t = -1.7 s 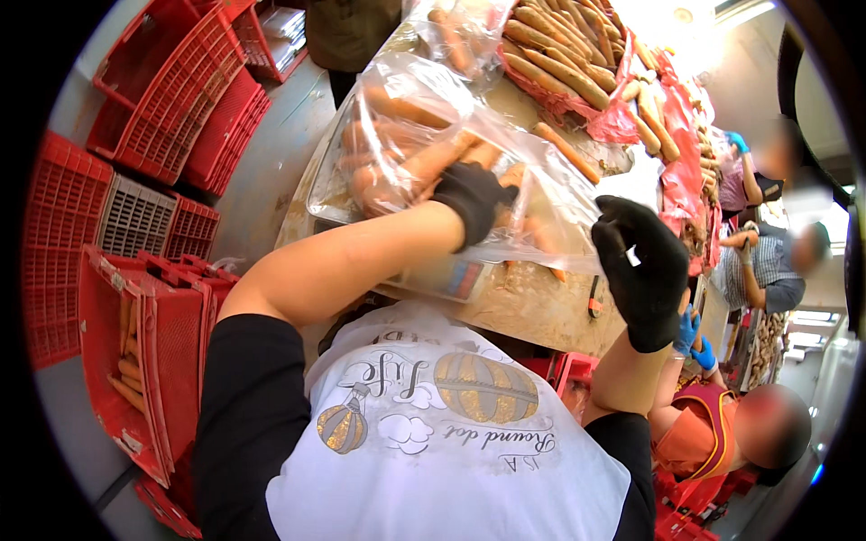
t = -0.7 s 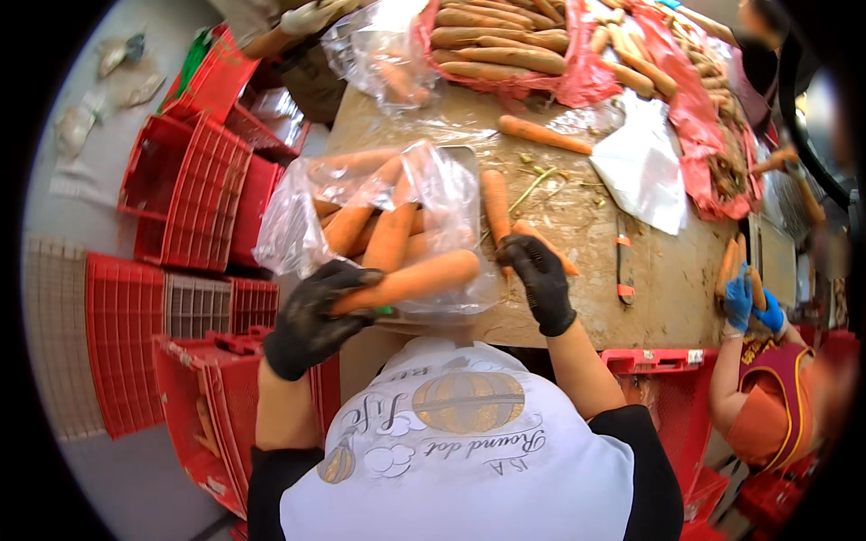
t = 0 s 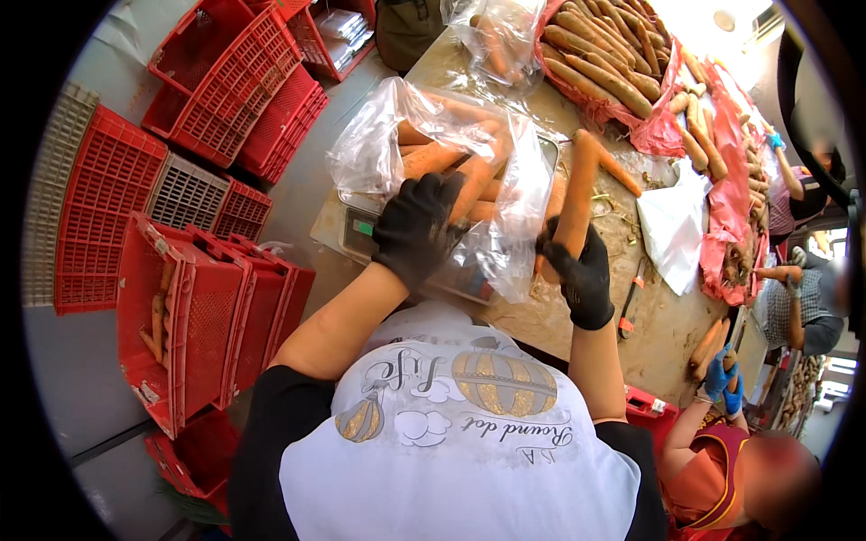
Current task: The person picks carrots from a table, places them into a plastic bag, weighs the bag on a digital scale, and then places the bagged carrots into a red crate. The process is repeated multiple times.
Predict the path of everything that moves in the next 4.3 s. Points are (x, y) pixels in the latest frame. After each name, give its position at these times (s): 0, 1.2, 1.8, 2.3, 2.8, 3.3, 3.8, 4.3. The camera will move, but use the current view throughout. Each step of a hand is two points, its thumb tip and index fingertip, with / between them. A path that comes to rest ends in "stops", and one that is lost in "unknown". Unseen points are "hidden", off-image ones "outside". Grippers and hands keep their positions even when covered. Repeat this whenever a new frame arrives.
large thick carrot: (474, 183) (466, 149) stops
short carrot: (578, 193) (570, 227) (551, 299) (573, 251) (580, 254) stops
medium tapered carrot: (552, 210) (552, 210) (552, 210) (552, 210) (577, 189) (603, 168) (504, 186) (504, 186)
left hand: (460, 220)/(459, 178) (411, 183)/(399, 158) (286, 150)/(294, 133) (339, 150)/(347, 136) (299, 163)/(307, 146) (269, 211)/(275, 193) (286, 201)/(292, 186) (295, 192)/(301, 173)
right hand: (542, 251)/(548, 230) (556, 251)/(564, 230) (570, 321)/(575, 299) (589, 264)/(603, 246) (549, 246)/(565, 225) (592, 210)/(596, 182) (595, 217)/(592, 196) (601, 219)/(601, 206)

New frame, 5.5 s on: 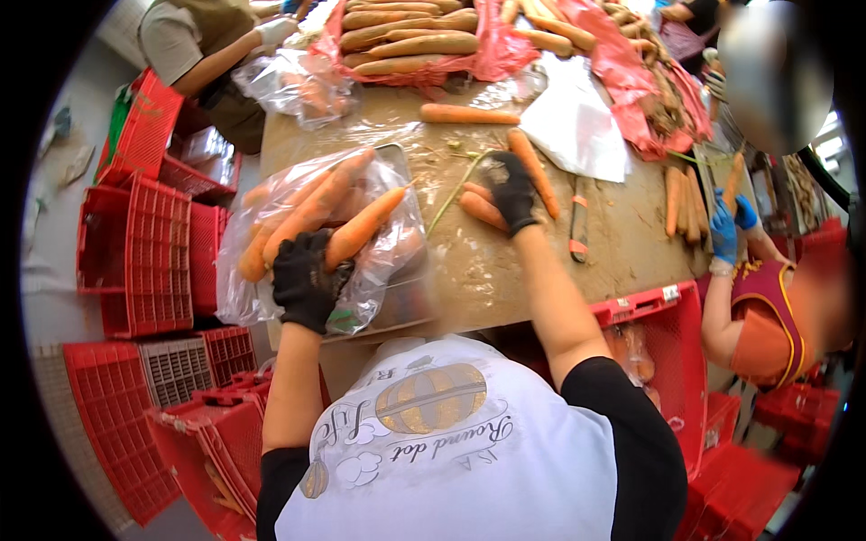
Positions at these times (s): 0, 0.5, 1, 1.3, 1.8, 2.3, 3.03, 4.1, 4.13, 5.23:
clear plastic bag of carrots: (322, 237) (322, 237) (322, 237) (322, 237) (322, 237) (322, 237) (322, 237) (305, 242) (303, 244) (312, 237)
large thick carrot: (318, 206) (318, 206) (318, 206) (318, 206) (318, 206) (318, 206) (318, 206) (331, 276) (342, 273) (381, 273)
medium tapered carrot: (533, 170) (541, 156) (458, 159) (393, 199) (295, 292) (295, 292) (343, 214) (528, 177) stops
long tapered carrot: (363, 227) (344, 244) (354, 232) (259, 283) (319, 291) (512, 207) (488, 271) stops
left hand: (344, 263)/(328, 237) (265, 265)/(255, 247) (351, 265)/(330, 242) (267, 319)/(264, 294) (321, 331)/(334, 294) (442, 298)/(443, 279) (326, 256)/(311, 234) (299, 301)/(319, 269) (314, 300)/(329, 266) (347, 280)/(360, 247)
right hand: (481, 181)/(488, 162) (549, 173)/(551, 174) (503, 177)/(489, 179) (446, 210)/(434, 180) (398, 253)/(380, 224) (512, 186)/(504, 189) (441, 233)/(438, 220) (433, 215)/(432, 186) (430, 218)/(435, 177) (437, 174)/(439, 148)

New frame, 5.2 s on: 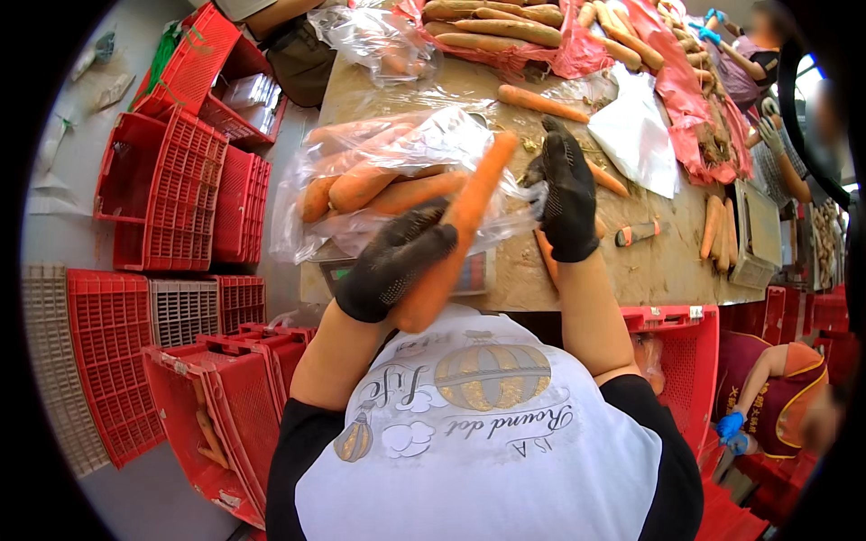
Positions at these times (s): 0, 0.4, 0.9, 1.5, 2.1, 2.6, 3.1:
clear plastic bag of carrots: (392, 183) (383, 191) (368, 191) (388, 147) (378, 175) (369, 188) (340, 181)
large thick carrot: (457, 233) (388, 150) (425, 187) hidden hidden hidden hidden
left hand: (440, 228)/(452, 199) (390, 188)/(369, 151) (393, 195)/(368, 167) (181, 158)/(197, 138) (328, 195)/(330, 192) (318, 242)/(317, 233) (351, 174)/(376, 149)
right hand: (541, 148)/(540, 125) (503, 219)/(504, 209) (506, 151)/(485, 149) (292, 68)/(295, 69) (403, 166)/(410, 160) (457, 150)/(456, 153) (368, 201)/(360, 194)

